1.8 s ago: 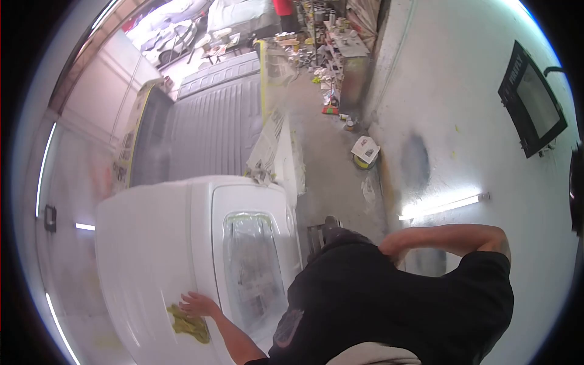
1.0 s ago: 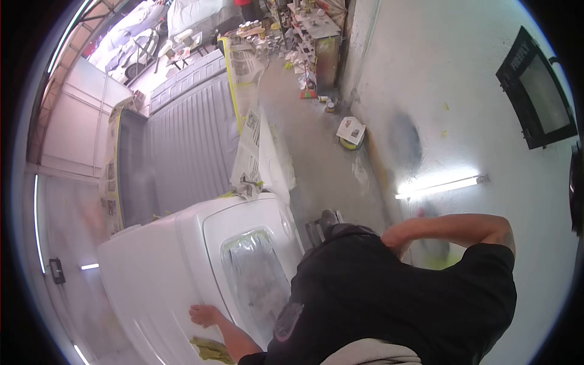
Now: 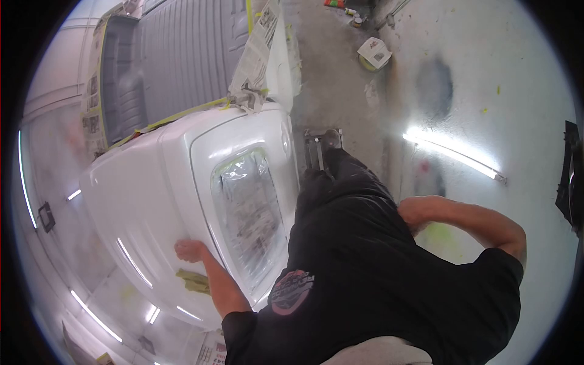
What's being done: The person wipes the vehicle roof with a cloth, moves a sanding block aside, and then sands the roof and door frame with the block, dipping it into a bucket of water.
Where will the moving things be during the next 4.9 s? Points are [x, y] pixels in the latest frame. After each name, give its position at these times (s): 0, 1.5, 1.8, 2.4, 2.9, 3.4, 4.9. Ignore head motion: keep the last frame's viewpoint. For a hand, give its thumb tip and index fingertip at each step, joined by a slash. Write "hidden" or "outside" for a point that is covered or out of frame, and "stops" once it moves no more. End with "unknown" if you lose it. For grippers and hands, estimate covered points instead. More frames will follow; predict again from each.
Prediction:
right hand: [411, 237]/[407, 228] [403, 225]/[394, 216] [404, 230]/[400, 222] [407, 234]/[399, 223] [405, 218]/[401, 214] [405, 220]/[395, 211] [408, 217]/[404, 213]

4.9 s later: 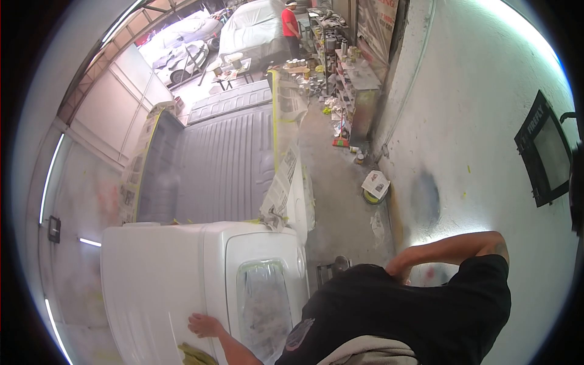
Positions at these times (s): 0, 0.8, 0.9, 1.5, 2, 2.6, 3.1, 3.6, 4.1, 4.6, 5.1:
yellow-green cloth: [194, 356] [194, 356] [194, 356] [194, 356] [194, 356] [197, 360] [196, 363] stops
left hand: [195, 315]/[193, 320] [196, 315]/[192, 319] [202, 315]/[193, 317] [194, 314]/[189, 319] [197, 331]/[187, 331] outside outside stops
right hand: [403, 290]/[400, 289] [404, 292]/[394, 291] [404, 291]/[394, 287] [380, 292]/[373, 284] [338, 319]/[330, 309] [337, 329]/[328, 318] [345, 307]/[336, 298] [331, 299]/[323, 290] [335, 292]/[327, 285] [336, 289]/[327, 283] [337, 287]/[328, 280]

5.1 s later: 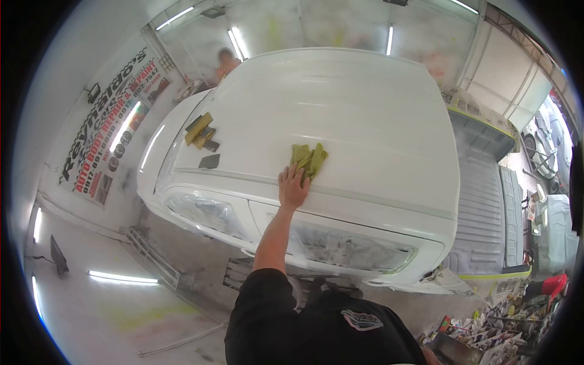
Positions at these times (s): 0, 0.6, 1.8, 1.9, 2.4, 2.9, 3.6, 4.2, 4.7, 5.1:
right hand: [393, 359]/[394, 347] [394, 359]/[396, 346] [394, 364]/[395, 351] outside/[395, 352] outside/[394, 352] outside/[384, 354] outside/[362, 357] outside outside [404, 273]/[408, 266]

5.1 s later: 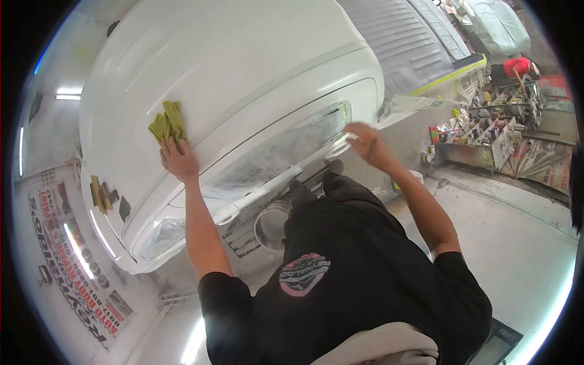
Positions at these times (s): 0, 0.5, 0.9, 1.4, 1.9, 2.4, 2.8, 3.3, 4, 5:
right hand: [347, 141]/[345, 129] [311, 96]/[315, 73] [259, 103]/[249, 86] [289, 23]/[295, 10] [200, 65]/[200, 54] [235, 9]/outside [161, 82]/[160, 68] [210, 15]/[215, 6] [163, 46]/[162, 37] outside

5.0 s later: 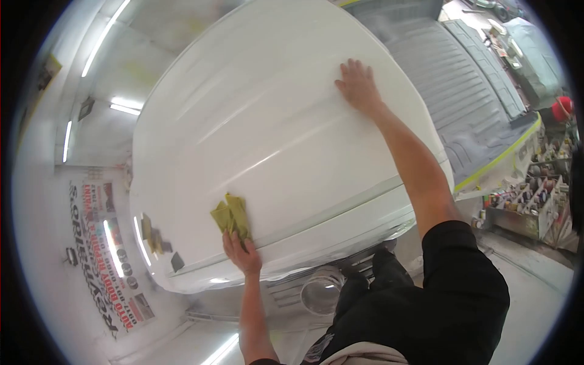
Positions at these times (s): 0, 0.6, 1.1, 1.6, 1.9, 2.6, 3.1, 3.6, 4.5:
yellow-green cloth: [232, 216] [231, 219] [234, 216] [237, 218] [236, 216] [234, 215] [233, 216] [226, 225] [204, 252]
right hand: [338, 82]/[345, 64] [360, 134]/[361, 112] [364, 137]/[366, 117] [372, 151]/[376, 131] [372, 155]/[378, 135] [373, 152]/[377, 131] [368, 151]/[370, 129] [366, 148]/[366, 128] [268, 231]/[258, 217]

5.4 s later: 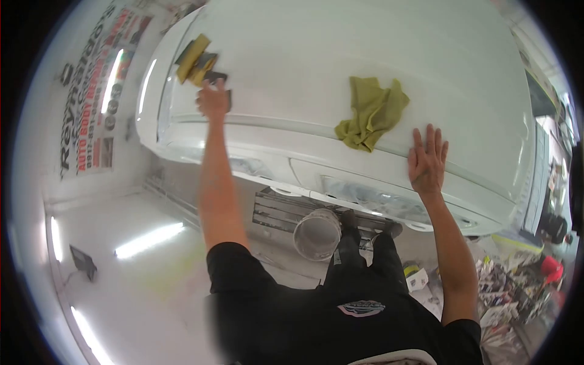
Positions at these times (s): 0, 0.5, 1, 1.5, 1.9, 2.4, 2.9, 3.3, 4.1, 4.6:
yellow-green cloth: [371, 112] [371, 112] [376, 127] [506, 178] [511, 178] [519, 189] [510, 197] [509, 195] [512, 200] [500, 194]
dark sanding block: [215, 78] [248, 64] [268, 73] [255, 72] [340, 68] [472, 128] [313, 87] [316, 93] [493, 172] [311, 95]
left hand: [220, 80]/[206, 82] [251, 77]/[239, 68] [279, 70]/[264, 70] [269, 61]/[258, 70] [362, 63]/[350, 69] [492, 136]/[482, 135] [341, 81]/[320, 74] [341, 84]/[324, 86] [511, 178]/[503, 176] [334, 86]/[320, 94]
right hand: [414, 151]/[418, 129] [410, 152]/[420, 128] [369, 137]/[366, 130] [499, 191]/[502, 179] [496, 195]/[499, 183] [492, 196]/[500, 187] [503, 208]/[503, 196] [499, 208]/[500, 198] [496, 208]/[500, 200] [496, 201]/[499, 201]

